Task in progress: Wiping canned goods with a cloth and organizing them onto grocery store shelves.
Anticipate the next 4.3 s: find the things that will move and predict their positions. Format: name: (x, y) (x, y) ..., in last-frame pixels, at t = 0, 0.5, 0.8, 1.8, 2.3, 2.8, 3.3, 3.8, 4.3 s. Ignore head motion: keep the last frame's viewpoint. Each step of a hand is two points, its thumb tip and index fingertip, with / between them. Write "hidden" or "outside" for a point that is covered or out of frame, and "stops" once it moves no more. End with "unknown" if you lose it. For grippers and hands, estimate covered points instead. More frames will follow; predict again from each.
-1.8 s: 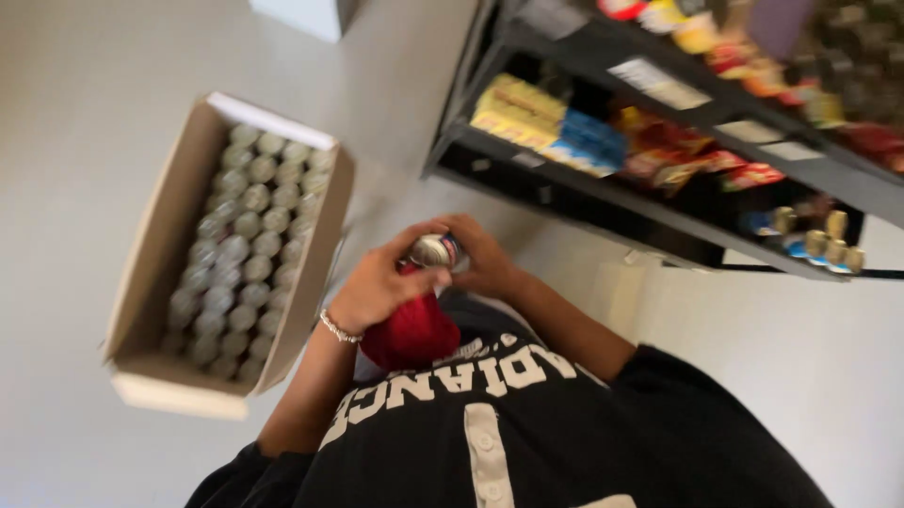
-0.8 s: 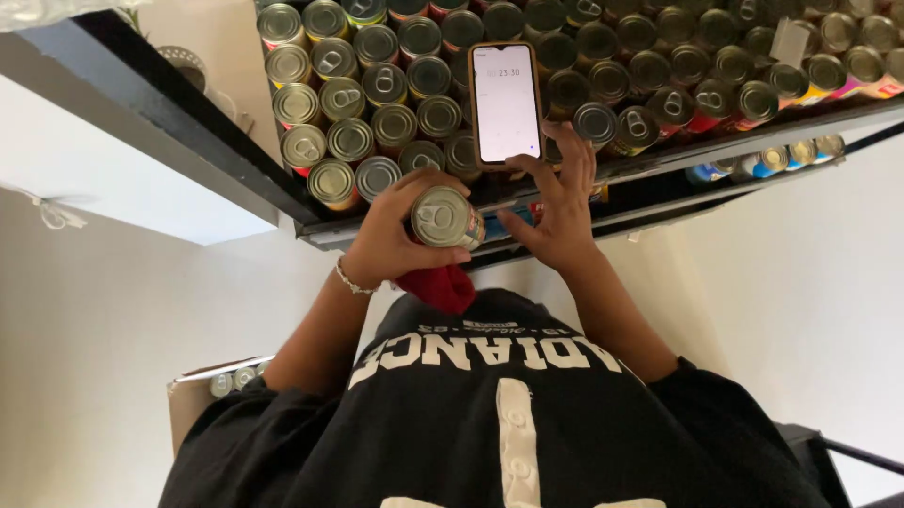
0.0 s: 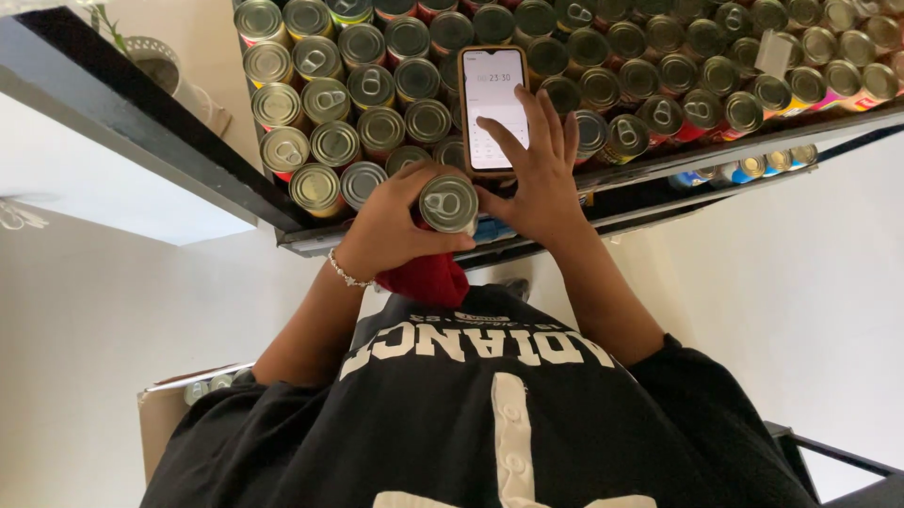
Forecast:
pull-tab can with white and blue label: (449, 205) (450, 209) (448, 205) (450, 194) (452, 188) (452, 188) (452, 187) (454, 186) (456, 181)
left hand: (468, 246)/(463, 182) (472, 251)/(463, 182) (470, 248)/(462, 181) (470, 231)/(460, 170) (471, 222)/(460, 163) (472, 222)/(462, 162) (473, 222)/(462, 166) (474, 221)/(463, 163) (477, 217)/(465, 157)
right hand: (465, 191)/(482, 121) (463, 184)/(476, 120) (473, 187)/(492, 115) (504, 190)/(516, 140) (506, 190)/(515, 144) (493, 188)/(507, 141) (492, 192)/(503, 147) (497, 191)/(511, 137) (494, 174)/(512, 108)

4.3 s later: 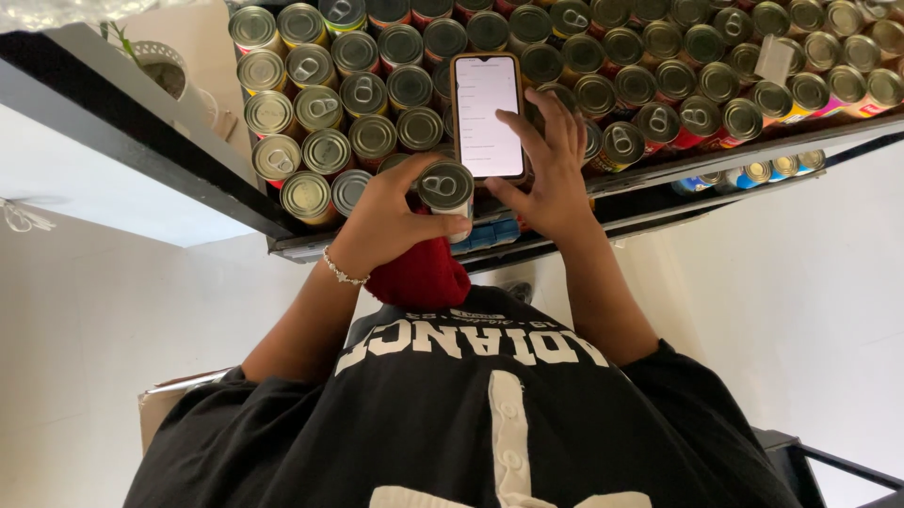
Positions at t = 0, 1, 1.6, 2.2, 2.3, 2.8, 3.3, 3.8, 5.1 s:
red cloth: (421, 278) (420, 275) (422, 276) (425, 276) (424, 276) (424, 277) (423, 277) (423, 280) outside
left hand: (465, 227)/(454, 167) (464, 226)/(456, 162) (466, 228)/(454, 161) (465, 225)/(455, 161) (466, 226)/(453, 161) (464, 226)/(452, 165) (463, 227)/(452, 167) (454, 233)/(441, 171) outside
right hand: (485, 183)/(503, 116) (490, 211)/(498, 168) (499, 211)/(511, 174) (481, 192)/(490, 117) (474, 192)/(480, 117) (471, 175)/(470, 115) (469, 181)/(471, 118) (508, 217)/(497, 152) outside

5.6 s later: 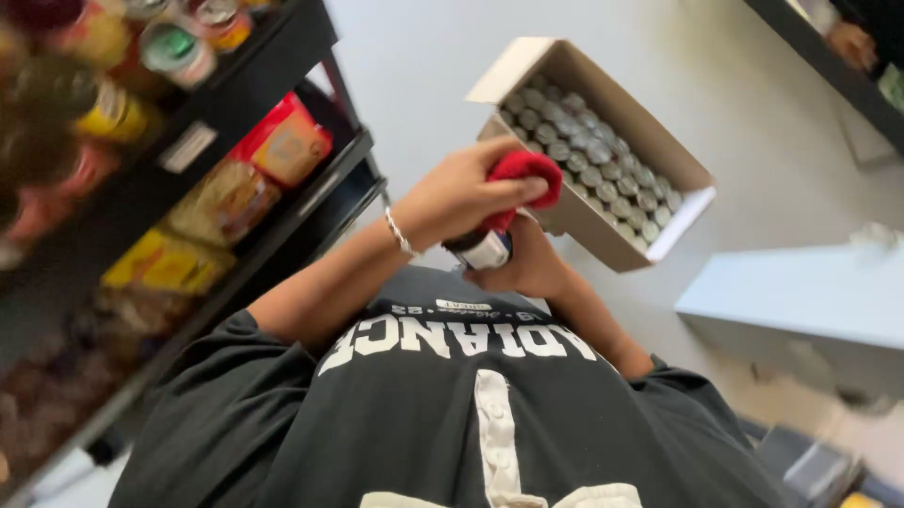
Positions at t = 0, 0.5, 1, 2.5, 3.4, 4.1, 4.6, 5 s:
red cloth: (521, 179) (380, 324) outside outside (450, 263) (559, 95) (571, 53) (571, 64)
pull-tab can with white and blue label: (482, 247) (360, 299) outside outside hidden hidden hidden hidden
left hand: (538, 185)/(532, 174) (315, 281)/(355, 258) outside outside (429, 248)/(449, 216) (548, 71)/(566, 65) (560, 51)/(561, 43) (561, 62)/(559, 60)
right hand: (473, 280)/(466, 236) (383, 322)/(325, 285) (69, 425)/outside outside (467, 250)/(467, 223) (596, 126)/(599, 122) (590, 97)/(608, 87) (570, 93)/(580, 91)

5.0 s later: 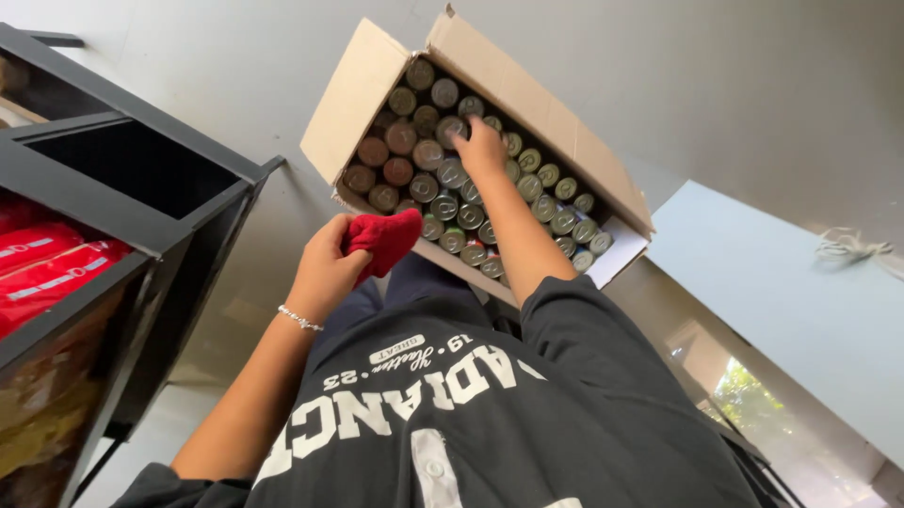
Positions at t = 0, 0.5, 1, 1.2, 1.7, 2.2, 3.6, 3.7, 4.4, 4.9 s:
red cloth: (384, 240) (369, 266) (262, 484) outside outside outside outside outside outside outside
pull-tab can with white and blue label: (452, 133) (458, 124) outside outside outside outside outside outside hidden hidden
left hand: (363, 250)/(366, 233) (358, 281)/(345, 269) (235, 507)/(289, 439) outside outside outside outside outside outside outside
right hand: (447, 135)/(468, 115) (443, 131)/(466, 114) (307, 506)/(286, 492) outside outside outside outside outside outside outside

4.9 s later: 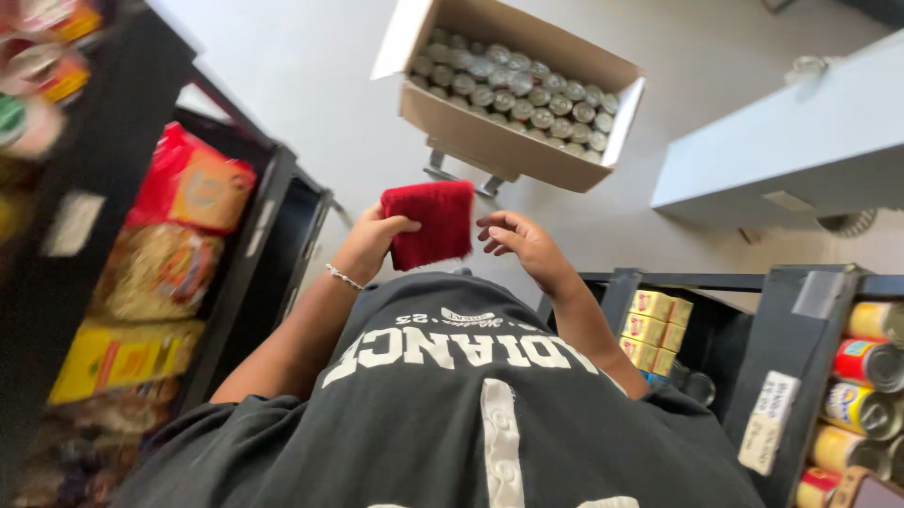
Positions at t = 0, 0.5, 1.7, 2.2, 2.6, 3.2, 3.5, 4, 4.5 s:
red cloth: (429, 223) (489, 129) outside outside (484, 64) (408, 292) outside outside outside
pull-tab can with white and blue label: hidden hidden (503, 4) outside outside (447, 263) (322, 499) outside outside
left hand: (415, 226)/(422, 207) (478, 124)/(481, 116) outside outside (473, 26)/(480, 37) (467, 311)/(416, 259) outside outside outside
right hand: (497, 232)/(480, 224) (542, 158)/(534, 158) (499, 17)/(508, 4) outside (511, 47)/outside (456, 262)/(403, 279) (357, 485)/(301, 500) outside outside

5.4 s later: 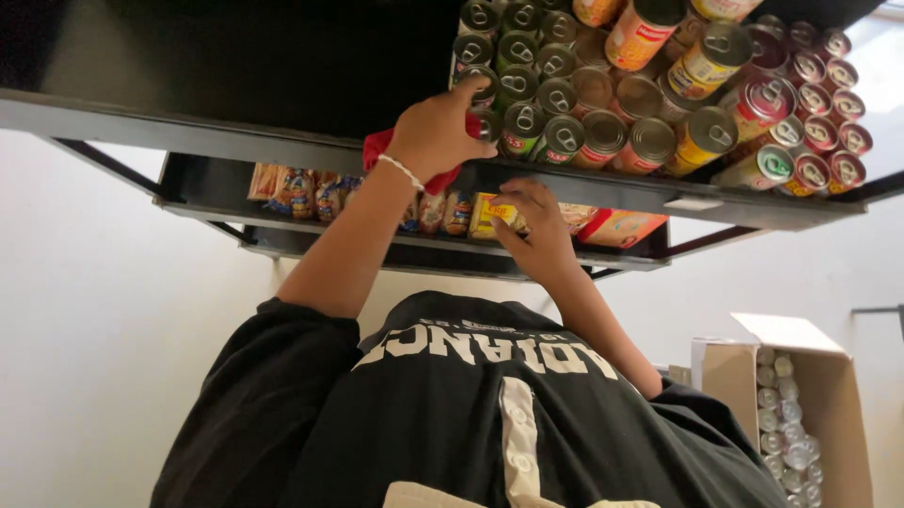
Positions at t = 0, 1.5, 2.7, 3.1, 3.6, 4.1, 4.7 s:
red cloth: (403, 158) (544, 292) outside (896, 474) (866, 436) (874, 447) (891, 411)
pull-tab can with colorful label: hidden hidden hidden (887, 492) (833, 452) (840, 453) outside
left hand: (489, 154)/(481, 79) (561, 274)/(572, 246) outside (885, 470)/(891, 462) (858, 432)/(863, 423) (865, 441)/(873, 436) (883, 417)/(891, 411)
right hand: (497, 222)/(497, 203) (548, 311)/(559, 287) outside outside (807, 462)/(817, 444) (809, 472)/(820, 439) outside

